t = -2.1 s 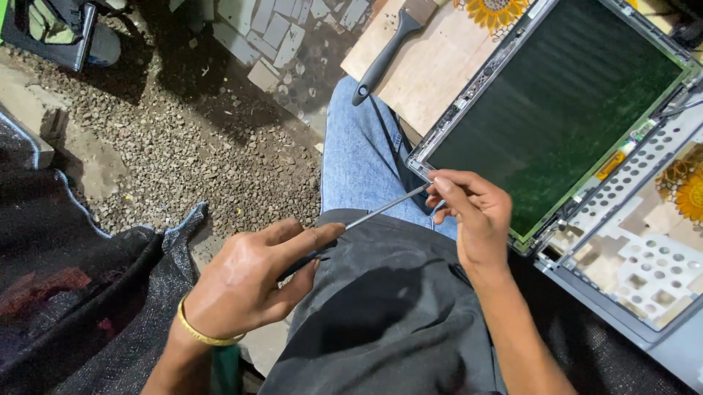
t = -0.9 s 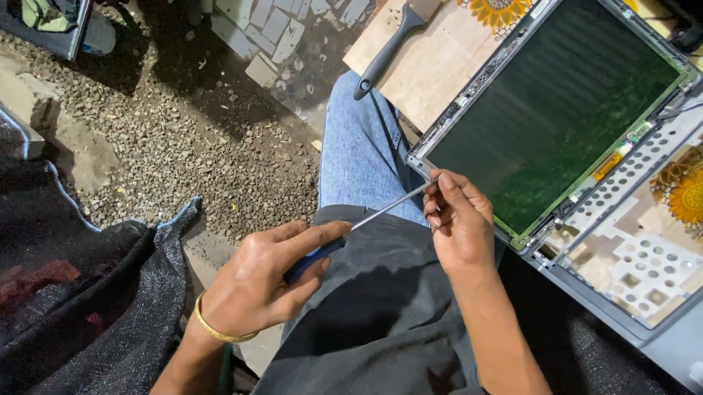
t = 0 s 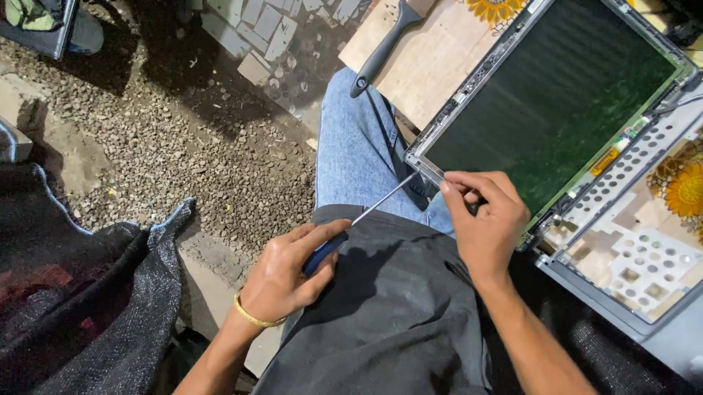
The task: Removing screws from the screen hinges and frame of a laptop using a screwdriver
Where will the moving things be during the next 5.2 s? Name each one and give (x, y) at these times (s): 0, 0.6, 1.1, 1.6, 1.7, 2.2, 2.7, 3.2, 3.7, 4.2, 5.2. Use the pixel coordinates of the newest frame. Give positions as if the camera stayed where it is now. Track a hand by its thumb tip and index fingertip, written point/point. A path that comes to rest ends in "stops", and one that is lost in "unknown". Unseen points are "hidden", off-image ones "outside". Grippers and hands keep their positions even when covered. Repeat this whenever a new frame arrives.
blue-handled screwdriver: (354, 223) (360, 221) (361, 222) (363, 222) (363, 223) (363, 222) (363, 223) (363, 221) (364, 220) (367, 221) (371, 232)
left hand: (333, 255)/(348, 223) (342, 253)/(358, 222) (346, 252)/(360, 222) (347, 253)/(361, 224) (348, 252)/(361, 223) (347, 250)/(361, 221) (347, 252)/(361, 223) (350, 249)/(363, 218) (352, 251)/(364, 219) (353, 254)/(365, 223) (367, 255)/(366, 240)
right hand: (449, 183)/(449, 176) (440, 176)/(441, 174) (438, 178)/(440, 177) (439, 177)/(441, 176) (438, 177)/(441, 176) (437, 177)/(441, 176) (437, 177)/(440, 177) (437, 177)/(440, 177) (440, 171)/(441, 171) (439, 175)/(444, 171) (439, 170)/(439, 158)

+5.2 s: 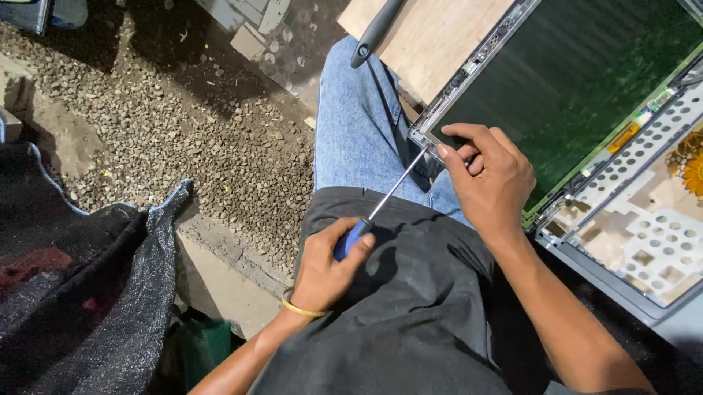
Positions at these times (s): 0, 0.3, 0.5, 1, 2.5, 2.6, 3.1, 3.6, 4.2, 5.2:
blue-handled screwdriver: (372, 215) (370, 215) (372, 217) (368, 205) (373, 208) (371, 205) (369, 208) (370, 204) (373, 204) (369, 195)
partly disassembled laptop: (607, 129) (606, 130) (608, 128) (611, 130) (622, 119) (625, 116) (626, 113) (627, 118) stops
left hand: (369, 239)/(367, 223) (369, 233)/(357, 226) (370, 235)/(359, 231) (369, 224)/(353, 217) (368, 212)/(379, 230) (369, 214)/(375, 224) (377, 218)/(353, 235) (369, 207)/(373, 226) (372, 212)/(373, 232) (362, 218)/(347, 210)
right hand: (446, 149)/(446, 136) (446, 150)/(447, 137) (446, 150)/(447, 136) (446, 149)/(447, 137) (442, 137)/(449, 109) stops

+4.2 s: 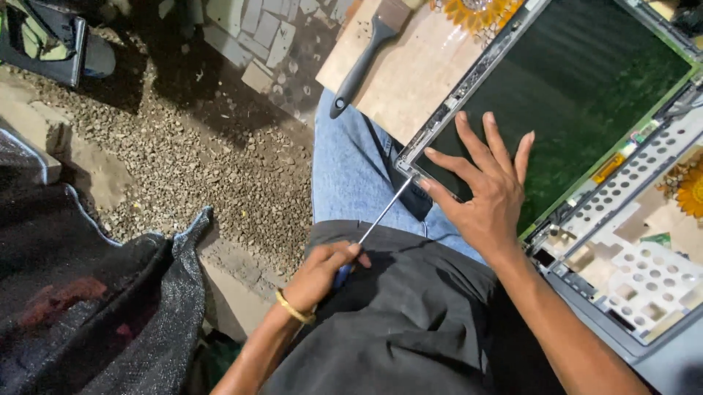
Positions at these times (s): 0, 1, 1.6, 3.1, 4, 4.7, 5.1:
blue-handled screwdriver: (361, 240) (358, 231) (355, 225) (358, 223) (364, 226) (367, 230) (367, 216)
left hand: (361, 248)/(363, 267) (351, 254)/(337, 247) (356, 243)/(349, 242) (357, 232)/(348, 250) (359, 235)/(365, 250) (355, 239)/(374, 255) (361, 234)/(352, 227)
right hand: (422, 178)/(427, 154) (423, 176)/(427, 153) (425, 173)/(428, 150) (428, 170)/(432, 145) (433, 166)/(434, 147) (433, 162)/(436, 142) (439, 157)/(440, 137)

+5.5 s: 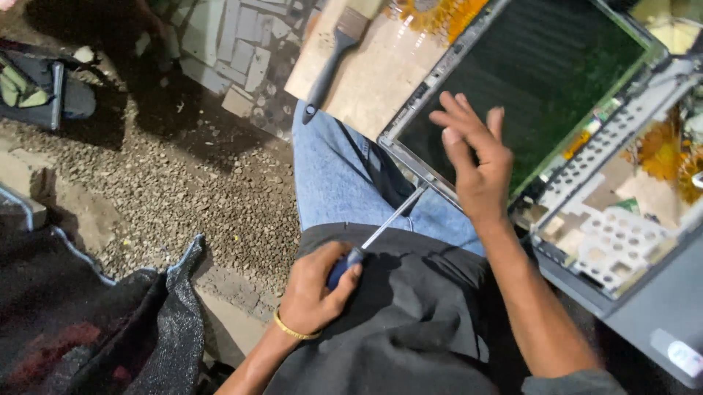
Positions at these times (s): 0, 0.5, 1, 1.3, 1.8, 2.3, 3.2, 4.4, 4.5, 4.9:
blue-handled screwdriver: (366, 245) (401, 263) (402, 262) (407, 267) (398, 259) (398, 254) (407, 244) (408, 265) stops
left hand: (357, 267)/(353, 260) (389, 282)/(387, 272) (391, 282)/(390, 265) (397, 286)/(390, 288) (386, 271)/(396, 276) (387, 276)/(387, 266) (396, 264)/(402, 252) (398, 275)/(390, 295) stops
right hand: (448, 139)/(432, 125) (493, 239)/(478, 241) (481, 218)/(483, 226) (483, 214)/(477, 226) (481, 213)/(478, 230) (478, 214)/(478, 223) (479, 205)/(473, 215) (487, 204)/(455, 212) stops

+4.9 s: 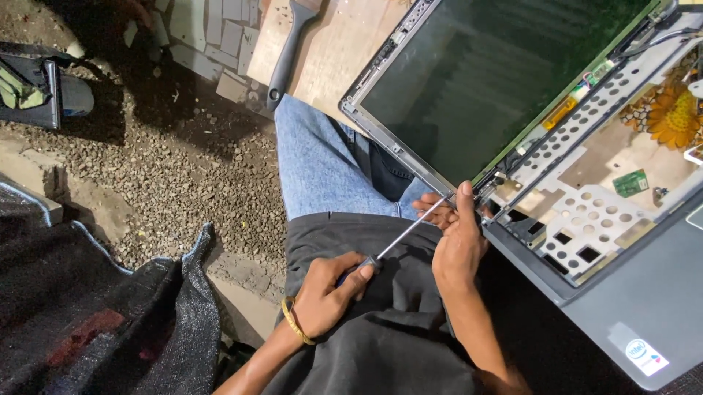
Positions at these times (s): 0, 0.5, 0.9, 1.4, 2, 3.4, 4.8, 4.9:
blue-handled screwdriver: (382, 255) (384, 251) (382, 249) (380, 246) (326, 215) (368, 112) (406, 195) (379, 205)
partly disassembled laptop: (552, 110) (552, 110) (552, 108) (549, 108) (552, 114) (633, 138) (526, 35) (526, 35)
left hand: (371, 264)/(367, 285) (375, 269)/(369, 272) (380, 265)/(373, 270) (380, 264)/(366, 262) (332, 239)/(323, 231) (395, 131)/(391, 110) (416, 222)/(417, 192) (396, 217)/(395, 190)
right hand: (467, 185)/(441, 191) (464, 185)/(438, 193) (463, 186)/(442, 189) (461, 187)/(458, 199) (461, 197)/(442, 198) (680, 238)/outside (608, 107)/(601, 107) (525, 207)/(500, 198)

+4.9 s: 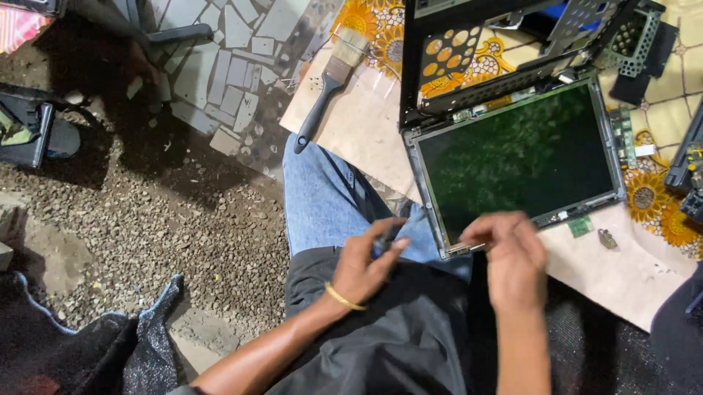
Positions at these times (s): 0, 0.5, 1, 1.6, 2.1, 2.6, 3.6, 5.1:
blue-handled screwdriver: (391, 235) (361, 194) (343, 172) (344, 170) (346, 170) (345, 172) (346, 163) (345, 170)
left hand: (406, 246)/(405, 222) (335, 217)/(350, 187) (329, 185)/(331, 169) (329, 184)/(331, 171) (331, 186)/(335, 169) (330, 172)/(327, 188) (330, 170)/(330, 165) (335, 183)/(326, 178)
right hand: (516, 231)/(494, 226) (449, 288)/(451, 250) (430, 135)/(444, 107) (422, 139)/(444, 113) (420, 140)/(444, 114) (420, 137)/(444, 113) (420, 137)/(443, 115) (428, 135)/(446, 118)

